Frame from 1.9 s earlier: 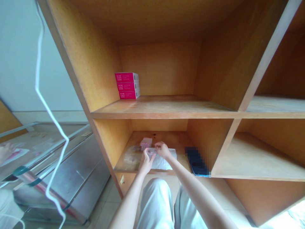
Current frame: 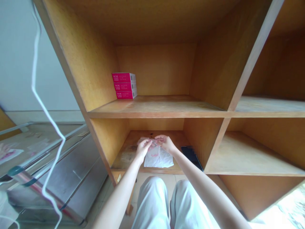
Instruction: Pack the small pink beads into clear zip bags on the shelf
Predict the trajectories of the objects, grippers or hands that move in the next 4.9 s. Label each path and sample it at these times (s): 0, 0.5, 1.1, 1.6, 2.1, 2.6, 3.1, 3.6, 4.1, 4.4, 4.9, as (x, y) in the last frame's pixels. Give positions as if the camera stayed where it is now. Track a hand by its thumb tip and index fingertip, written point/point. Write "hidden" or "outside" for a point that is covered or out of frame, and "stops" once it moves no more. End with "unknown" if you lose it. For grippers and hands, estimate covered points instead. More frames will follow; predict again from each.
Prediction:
small clear zip bag: (154, 148) (155, 147) (157, 149) (156, 149) (155, 151) (156, 150) (156, 150) (155, 148) (153, 150) (152, 150) (143, 143)
left hand: (152, 141)/(153, 142) (153, 140)/(154, 141) (156, 143)/(157, 144) (156, 144)/(155, 146) (155, 146)/(154, 146) (154, 144)/(155, 145) (153, 144)/(152, 147) (151, 144)/(149, 143) (158, 155)/(150, 149) (154, 156)/(149, 149) (143, 142)/(139, 138)
right hand: (156, 141)/(155, 139) (157, 141)/(157, 142) (158, 143)/(158, 144) (157, 144)/(157, 146) (158, 145)/(158, 148) (160, 145)/(160, 147) (160, 145)/(159, 147) (160, 144)/(158, 145) (158, 146)/(155, 145) (159, 146)/(156, 144) (163, 153)/(160, 150)

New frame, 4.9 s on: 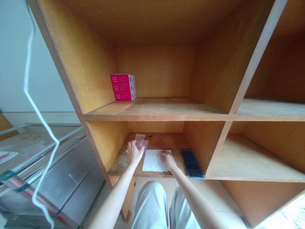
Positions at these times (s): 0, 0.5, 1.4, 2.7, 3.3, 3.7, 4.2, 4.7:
small clear zip bag: (142, 146) (143, 140) (143, 145) (142, 147) (142, 147) (143, 146) (144, 145) (139, 138)
left hand: (142, 146)/(137, 141) (147, 140)/(141, 140) (145, 139)/(142, 137) (138, 156)/(138, 157) (137, 148)/(136, 148) (144, 143)/(143, 142) (146, 144)/(144, 145) (138, 137)/(139, 137)
right hand: (162, 157)/(159, 153) (161, 157)/(159, 154) (163, 156)/(160, 152) (174, 152)/(173, 149) (168, 157)/(165, 152) stops

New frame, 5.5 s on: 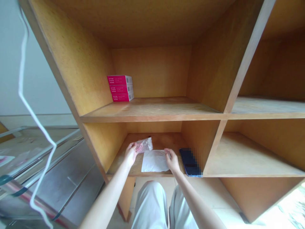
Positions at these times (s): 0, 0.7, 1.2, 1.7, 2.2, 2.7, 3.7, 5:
small clear zip bag: (144, 146) (146, 155) (146, 155) (147, 155) (147, 154) (146, 154) (145, 153) (143, 154)
handful of small pink beads: (138, 148) (140, 158) hidden hidden hidden hidden hidden (139, 156)
left hand: (137, 143)/(136, 144) (140, 155)/(136, 152) (143, 155)/(143, 156) (147, 154)/(148, 157) (146, 156)/(147, 158) (145, 155)/(144, 158) (145, 151)/(147, 155) (147, 157)/(146, 146)
right hand: (166, 153)/(164, 150) (152, 154)/(153, 155) (149, 156)/(150, 156) (149, 156)/(148, 157) (151, 156)/(149, 160) (150, 155)/(149, 158) (150, 155)/(146, 158) (146, 154)/(146, 152)

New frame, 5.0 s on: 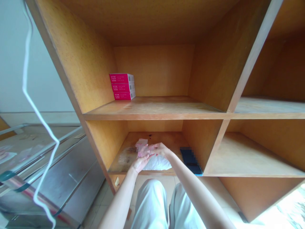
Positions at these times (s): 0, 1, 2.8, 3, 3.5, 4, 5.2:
small clear zip bag: (145, 153) (142, 152) (144, 151) (145, 152) (144, 152) (144, 152) (135, 153)
handful of small pink beads: (141, 155) (138, 153) hidden hidden (150, 154) (152, 155) hidden
left hand: (149, 155)/(148, 144) (144, 155)/(143, 148) (148, 158)/(149, 148) (149, 157)/(149, 148) (148, 156)/(147, 147) (148, 156)/(147, 147) (139, 154)/(138, 149)
right hand: (148, 152)/(147, 150) (158, 144)/(153, 142) (156, 146)/(150, 145) (157, 146)/(150, 145) (158, 146)/(151, 145) (157, 146)/(151, 145) (150, 150)/(148, 147)

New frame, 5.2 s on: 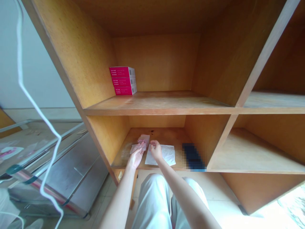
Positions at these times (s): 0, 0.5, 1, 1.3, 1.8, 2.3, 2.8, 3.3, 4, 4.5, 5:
small clear zip bag: (137, 149) (137, 149) (137, 149) (137, 149) (137, 149) (137, 149) (144, 146) (151, 149) (154, 150) stops
left hand: (141, 149)/(140, 144) (141, 149)/(140, 144) (141, 149)/(140, 145) (141, 149)/(140, 145) (141, 149)/(140, 145) (141, 150)/(140, 145) (149, 149)/(146, 139) (146, 144)/(148, 143) (154, 144)/(155, 145) (153, 141)/(153, 142) (155, 144)/(155, 144)
right hand: (152, 145)/(150, 143) (157, 147)/(154, 144) (156, 147)/(153, 144) (153, 149)/(150, 148) (152, 148)/(150, 151) (156, 149)/(153, 150) (151, 145)/(152, 148) (158, 144)/(158, 146) (159, 144)/(159, 147) stops

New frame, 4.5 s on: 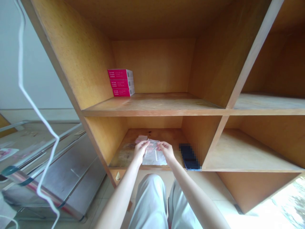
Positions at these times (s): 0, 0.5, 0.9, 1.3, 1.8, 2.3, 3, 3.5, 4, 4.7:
small clear zip bag: (152, 148) (153, 150) (154, 150) (154, 151) (154, 151) (153, 152) (154, 147) (153, 145) (168, 138) (168, 139)
left hand: (150, 142)/(150, 142) (152, 144)/(152, 144) (153, 145)/(153, 145) (154, 145)/(154, 145) (153, 145)/(154, 146) (154, 147)/(153, 148) (153, 141)/(153, 143) (151, 137)/(150, 137) (139, 146)/(139, 146) (146, 152)/(147, 151)
right hand: (158, 143)/(158, 146) (158, 144)/(157, 146) (158, 145)/(158, 147) (156, 145)/(156, 145) (157, 146)/(156, 146) (157, 147)/(158, 149) (159, 144)/(160, 146) (159, 147)/(159, 140) (170, 140)/(168, 138) (171, 142)/(168, 141)

